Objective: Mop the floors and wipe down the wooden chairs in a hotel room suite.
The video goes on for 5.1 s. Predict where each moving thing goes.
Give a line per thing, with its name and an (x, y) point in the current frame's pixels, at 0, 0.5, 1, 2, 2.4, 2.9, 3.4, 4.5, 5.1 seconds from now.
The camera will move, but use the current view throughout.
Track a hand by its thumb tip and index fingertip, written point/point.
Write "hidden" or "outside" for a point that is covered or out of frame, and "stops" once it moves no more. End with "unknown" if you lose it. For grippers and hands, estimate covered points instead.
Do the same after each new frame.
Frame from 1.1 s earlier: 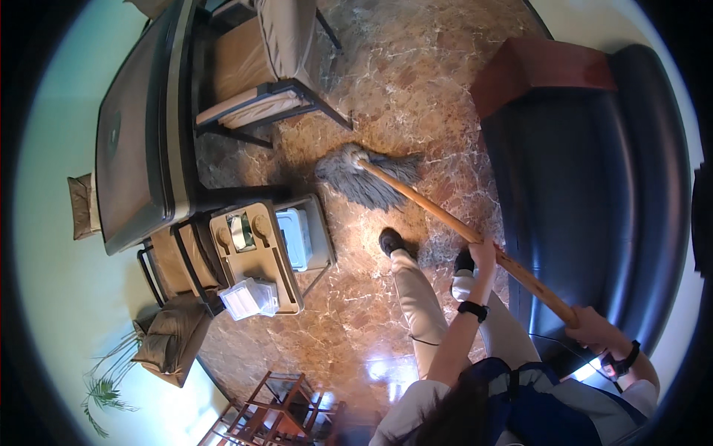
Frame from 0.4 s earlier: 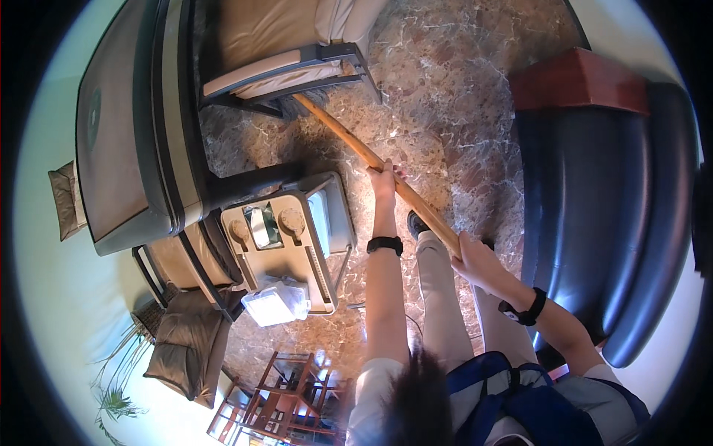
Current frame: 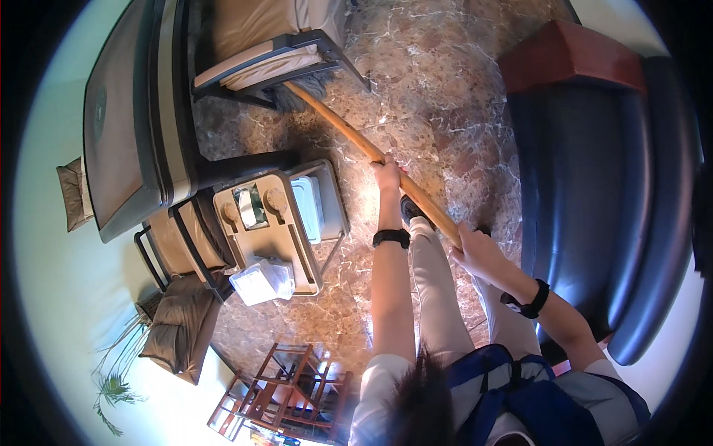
wooden-handled gray string mop: (362, 143) (442, 199) (566, 227) hidden hidden hidden hidden hidden hidden
left hand: (390, 153)/(384, 159) (520, 235)/(514, 238) (628, 286)/(626, 290) outside outside outside outside outside outside
right hand: (457, 249)/(467, 235) (580, 313)/(583, 301) (670, 290)/(673, 281) (465, 401)/(463, 394) (394, 439)/(393, 432) outside outside outside outside

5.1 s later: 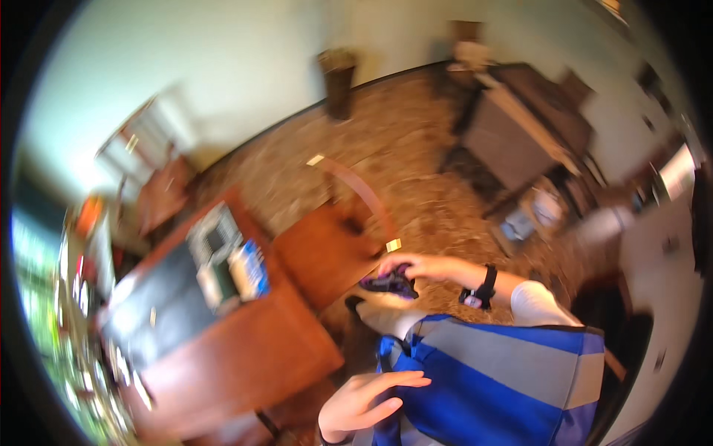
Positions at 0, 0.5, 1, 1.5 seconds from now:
purple and black cleaning cloth: (390, 283) (586, 326) (608, 325) (603, 272)
left hand: (405, 398)/(423, 372) (595, 348)/(594, 346) (614, 327)/(609, 330) (577, 277)/(574, 279)
right hand: (407, 280)/(385, 275) (592, 331)/(588, 319) (612, 335)/(606, 321) (606, 274)/(601, 271)

